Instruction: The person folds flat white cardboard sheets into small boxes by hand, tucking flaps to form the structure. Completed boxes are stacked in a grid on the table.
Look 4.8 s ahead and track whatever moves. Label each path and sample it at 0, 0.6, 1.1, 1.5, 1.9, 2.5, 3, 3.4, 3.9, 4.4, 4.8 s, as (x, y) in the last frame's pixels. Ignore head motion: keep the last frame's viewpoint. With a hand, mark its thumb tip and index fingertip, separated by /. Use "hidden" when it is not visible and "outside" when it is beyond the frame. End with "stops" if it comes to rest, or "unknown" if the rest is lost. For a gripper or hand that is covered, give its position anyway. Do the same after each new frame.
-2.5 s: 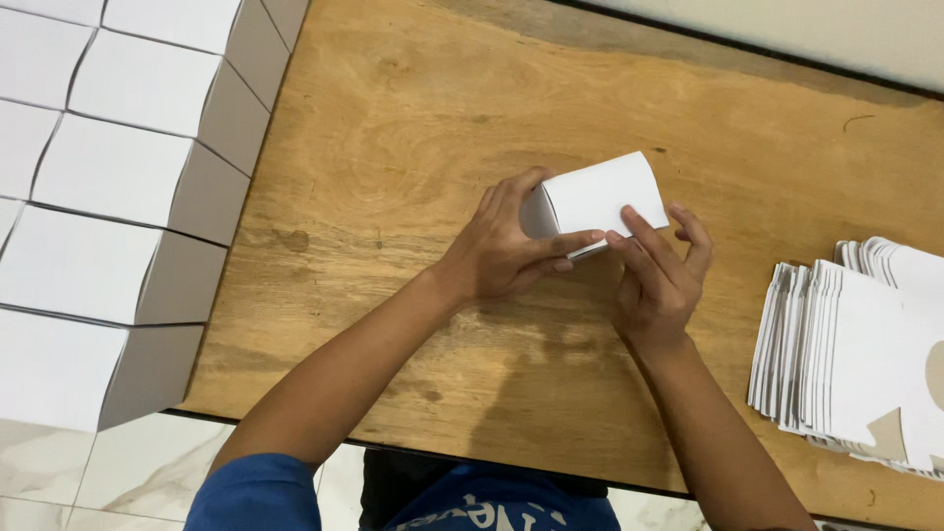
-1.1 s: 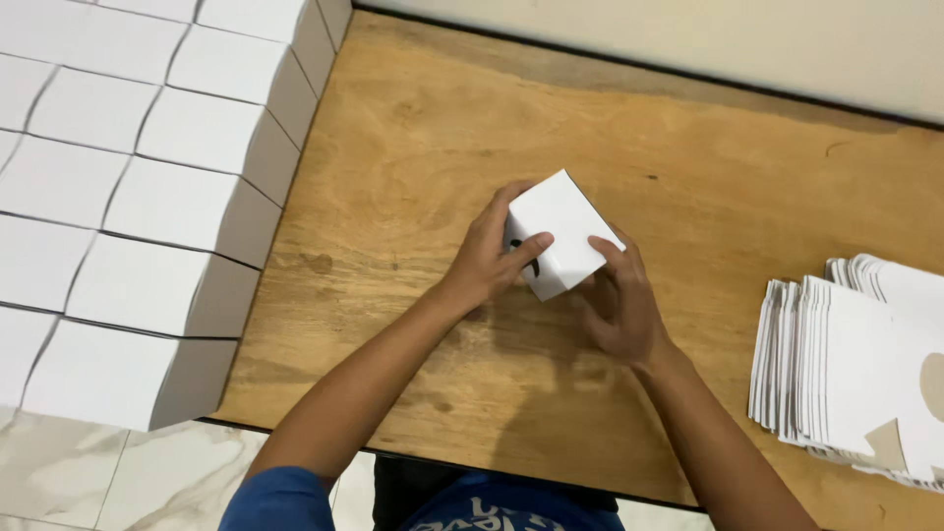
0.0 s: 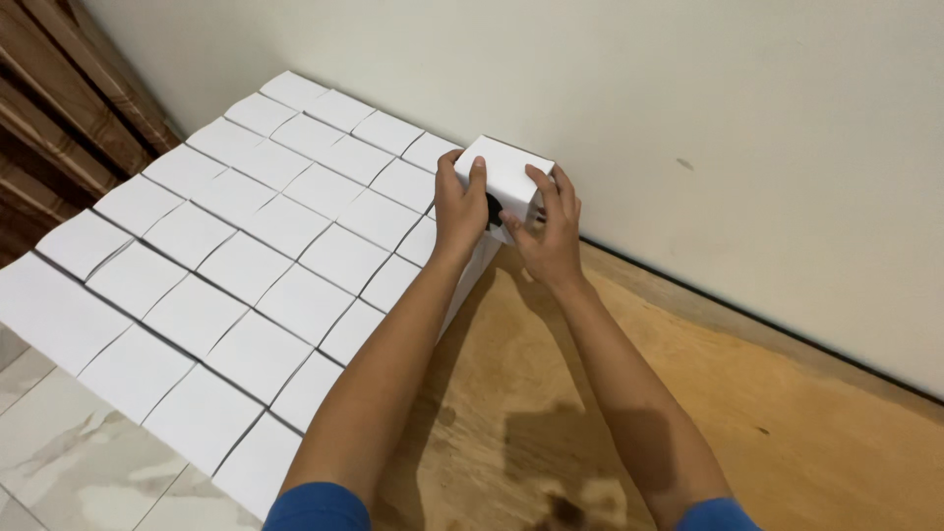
white cardboard box with oval window: (504, 184) (503, 155) (506, 149) (505, 149) (499, 162) stops
white cardboard box blank with oval window: outside outside outside outside outside outside outside outside outside outside (713, 522)
left hand: (480, 160)/(465, 152) (475, 138)/(464, 128) (478, 125)/(469, 125) (476, 127)/(467, 125) (498, 151)/(480, 139) outside outside outside outside outside (686, 497)/(683, 475)
right hand: (501, 212)/(530, 166) (509, 179)/(533, 137) (510, 177)/(535, 135) (509, 180)/(536, 138) (531, 200)/(586, 155) outside outside outside outside outside outside/(881, 520)

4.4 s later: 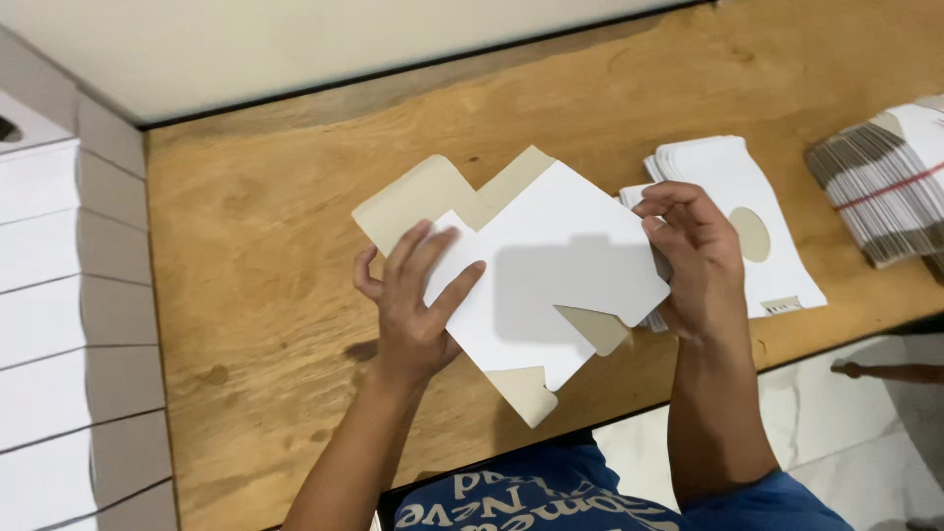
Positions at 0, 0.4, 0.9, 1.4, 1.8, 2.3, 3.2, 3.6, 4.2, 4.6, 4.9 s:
white cardboard box blank with oval window: (524, 273) (442, 270) (446, 293) (447, 291) (463, 300) (464, 306) (461, 306) (442, 281) (419, 272) stops
left hand: (486, 293)/(487, 270) (393, 276)/(390, 258) (412, 306)/(388, 265) (416, 284)/(350, 232) (461, 291)/(439, 247) (466, 300)/(460, 257) (428, 279)/(437, 258) (413, 310)/(387, 276) (423, 330)/(408, 289) (410, 335)/(405, 291) (387, 344)/(400, 294)
right hand: (655, 221)/(655, 196) (427, 268)/(508, 173) (415, 295)/(448, 205) (423, 284)/(436, 208) (466, 292)/(486, 241) (480, 254)/(469, 243) (499, 313)/(495, 282) (444, 348)/(440, 321) (435, 316)/(425, 284) (433, 347)/(416, 314) (444, 334)/(430, 301)

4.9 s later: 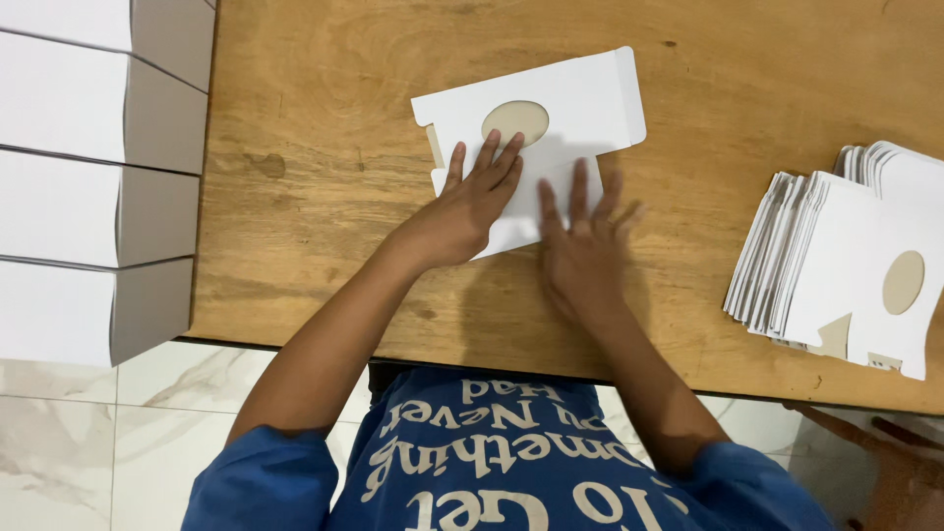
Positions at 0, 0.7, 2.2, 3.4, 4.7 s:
white cardboard box blank with oval window: (528, 150) (526, 151) (649, 199) (636, 185) (651, 131)
left hand: (480, 212)/(521, 164) (464, 188)/(472, 151) (583, 302)/(551, 156) (657, 169)/(574, 124) (632, 171)/(582, 186)
right hand: (543, 231)/(543, 186) (569, 224)/(585, 180) (739, 274)/(860, 181) (656, 204)/(676, 150) (630, 174)/(624, 163)

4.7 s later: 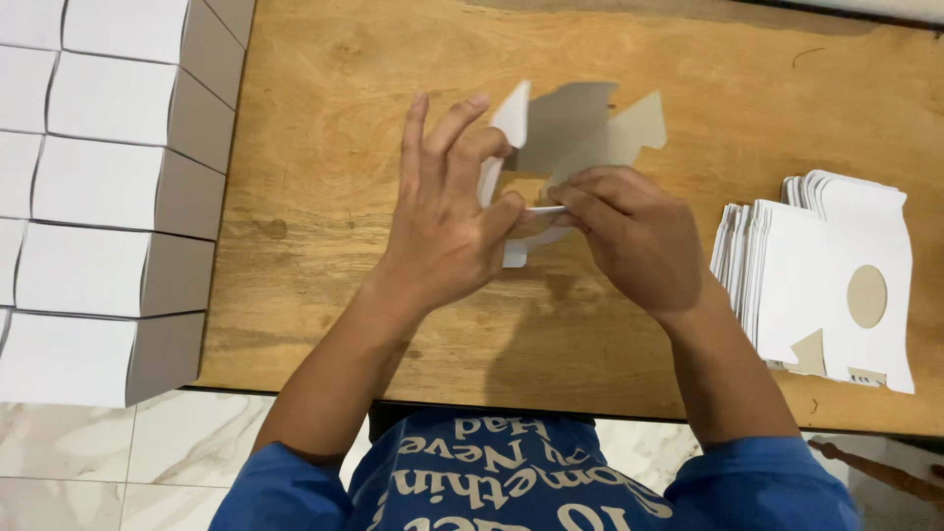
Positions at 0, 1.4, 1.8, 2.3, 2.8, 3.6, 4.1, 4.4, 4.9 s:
white cardboard box blank with oval window: (561, 170) (614, 118) (617, 115) (622, 155) (612, 121) (584, 106) (626, 76) (634, 22) (567, 34)
left hand: (538, 199)/(504, 215) (556, 109)/(592, 106) (608, 240)/(592, 158) (601, 265)/(595, 185) (587, 226)/(576, 155) (562, 245)/(559, 149) (586, 230)/(482, 117) (580, 167)/(546, 112) (569, 128)/(532, 102)
right hand: (560, 208)/(552, 198) (629, 192)/(678, 77) (742, 155)/(702, 75) (715, 188)/(691, 131) (708, 187)/(666, 155) (597, 197)/(561, 160) (651, 155)/(633, 162) (651, 129)/(632, 105) (631, 107)/(613, 104)

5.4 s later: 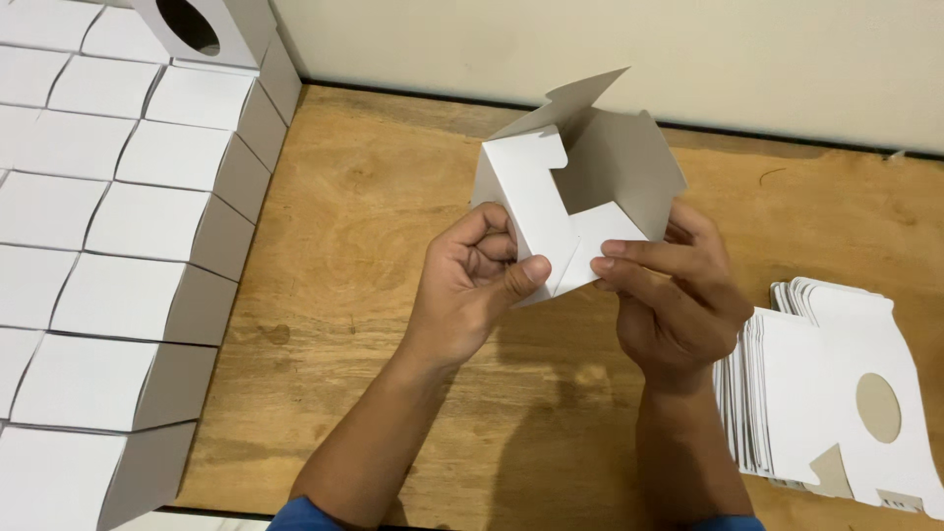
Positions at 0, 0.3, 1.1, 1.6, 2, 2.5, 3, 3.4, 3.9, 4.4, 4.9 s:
white cardboard box blank with oval window: (572, 192) (565, 180) (591, 263) (618, 285) (601, 239) (635, 259) (628, 283) (629, 275) (623, 288) (626, 286) (626, 310)
left hand: (545, 262)/(527, 251) (551, 262)/(531, 242) (558, 350)/(545, 243) (581, 360)/(564, 275) (585, 330)/(546, 243) (613, 379)/(585, 253) (618, 380)/(577, 275) (614, 414)/(603, 316) (609, 385)/(575, 289) (614, 430)/(573, 313) (566, 385)/(595, 326)
right hand: (623, 255)/(600, 268) (597, 258)/(582, 264) (715, 323)/(657, 249) (768, 378)/(660, 274) (622, 287)/(633, 275) (666, 265)/(674, 280) (665, 276)/(662, 290) (658, 273)/(685, 304) (654, 277)/(666, 296) (697, 294)/(703, 315) (730, 297)/(707, 307)

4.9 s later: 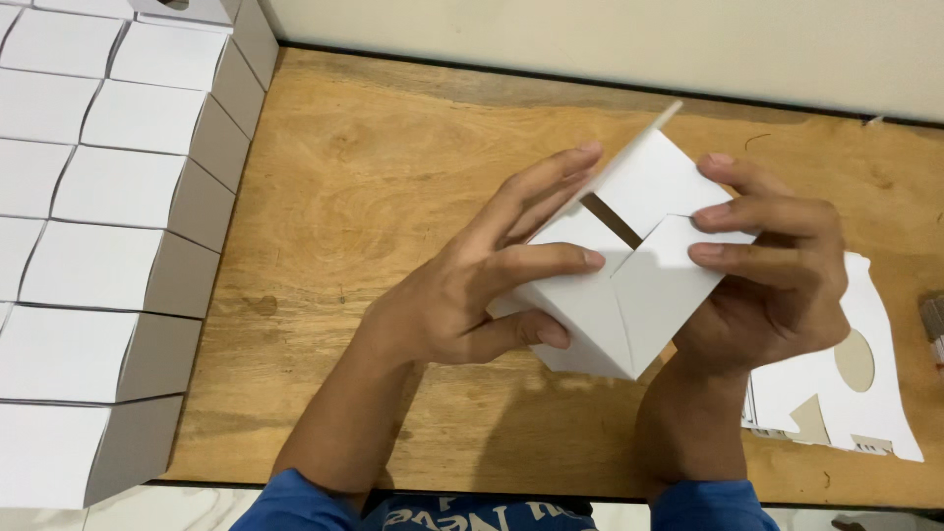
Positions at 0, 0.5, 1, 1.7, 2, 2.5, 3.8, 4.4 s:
white cardboard box blank with oval window: (627, 251) (603, 176) (590, 174) (600, 189) (590, 229) (615, 195) (604, 146) (602, 138)
left hand: (567, 327)/(599, 262) (580, 251)/(570, 190) (541, 230)/(557, 215) (588, 286)/(559, 180) (562, 339)/(514, 146) (553, 277)/(518, 171) (555, 213)/(508, 167) (552, 215)/(496, 142)
right hand: (732, 234)/(706, 249) (617, 307)/(646, 239) (594, 256)/(601, 231) (638, 264)/(629, 243) (689, 307)/(672, 287) (730, 201)/(747, 127) (605, 200)/(717, 155) (615, 201)/(740, 145)

